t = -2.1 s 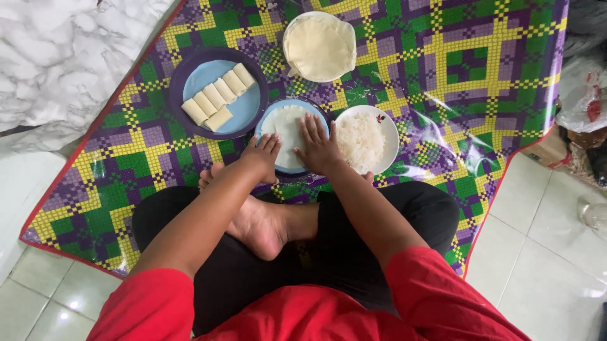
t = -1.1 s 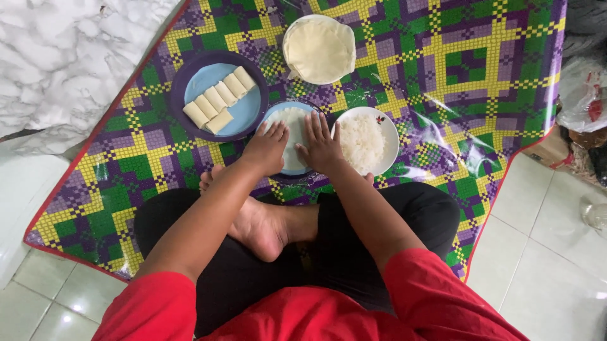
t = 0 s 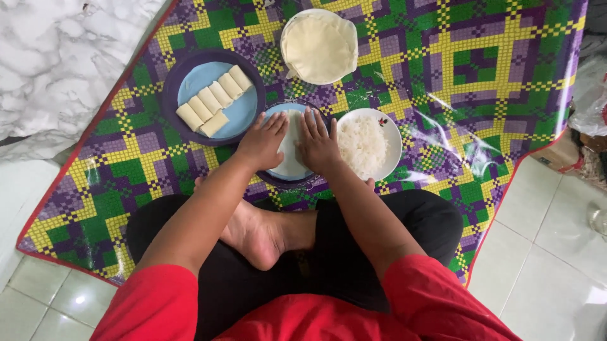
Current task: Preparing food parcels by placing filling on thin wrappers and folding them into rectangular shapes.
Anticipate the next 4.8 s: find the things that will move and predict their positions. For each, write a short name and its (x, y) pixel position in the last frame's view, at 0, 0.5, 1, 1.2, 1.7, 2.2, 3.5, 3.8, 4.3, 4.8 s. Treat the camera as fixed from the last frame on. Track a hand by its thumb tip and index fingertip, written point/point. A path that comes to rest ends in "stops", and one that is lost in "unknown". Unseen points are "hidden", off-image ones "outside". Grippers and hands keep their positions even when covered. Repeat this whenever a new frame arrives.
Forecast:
left hand: (283, 153)/(287, 122) (285, 152)/(285, 124) (286, 152)/(285, 126) (286, 147)/(286, 128) (284, 145)/(283, 137) (283, 148)/(277, 147) (285, 157)/(285, 125) stops
right hand: (296, 141)/(300, 115) (293, 146)/(295, 120) (292, 144)/(298, 116) (293, 151)/(299, 121) (298, 155)/(304, 127) (291, 167)/(300, 129) (316, 149)/(327, 148) (320, 145)/(328, 142) (328, 135)/(330, 129) (321, 132)/(329, 130)

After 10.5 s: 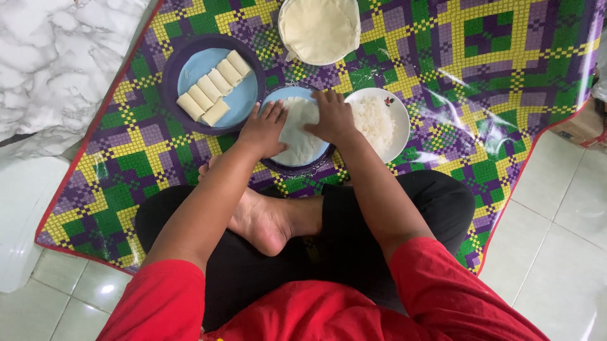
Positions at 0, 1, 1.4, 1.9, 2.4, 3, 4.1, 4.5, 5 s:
left hand: (288, 145)/(286, 110) (290, 158)/(285, 109) (288, 157)/(284, 106) (285, 156)/(282, 105) (284, 154)/(282, 106) (282, 150)/(284, 106) (288, 139)/(283, 105) (286, 135)/(281, 104) (286, 131)/(280, 103)
right hand: (304, 128)/(312, 95) (293, 162)/(289, 108) (293, 160)/(289, 107) (292, 159)/(291, 106) (295, 157)/(293, 104) (301, 151)/(291, 106) (297, 139)/(290, 112) (296, 136)/(294, 105) (294, 134)/(294, 104)

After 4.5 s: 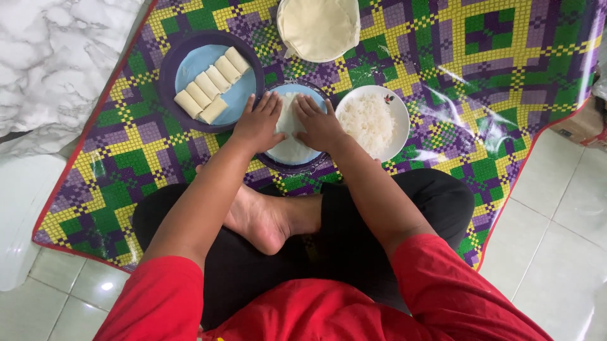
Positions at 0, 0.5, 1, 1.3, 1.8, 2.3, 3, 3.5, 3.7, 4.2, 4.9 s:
left hand: (286, 134)/(280, 102) (286, 130)/(280, 101) (287, 142)/(281, 119) (289, 146)/(283, 125) (286, 150)/(274, 151) (282, 152)/(274, 157) (282, 155)/(278, 154) (285, 145)/(282, 143) (280, 145)/(278, 144) (278, 136)/(283, 133) (275, 141)/(284, 127)
right hand: (296, 135)/(294, 103) (293, 133)/(294, 102) (291, 139)/(297, 101) (292, 143)/(301, 108) (295, 155)/(303, 121) (311, 145)/(306, 143) (309, 152)/(303, 151) (312, 145)/(310, 143) (315, 141)/(312, 140) (320, 142)/(309, 132) (312, 134)/(304, 113)

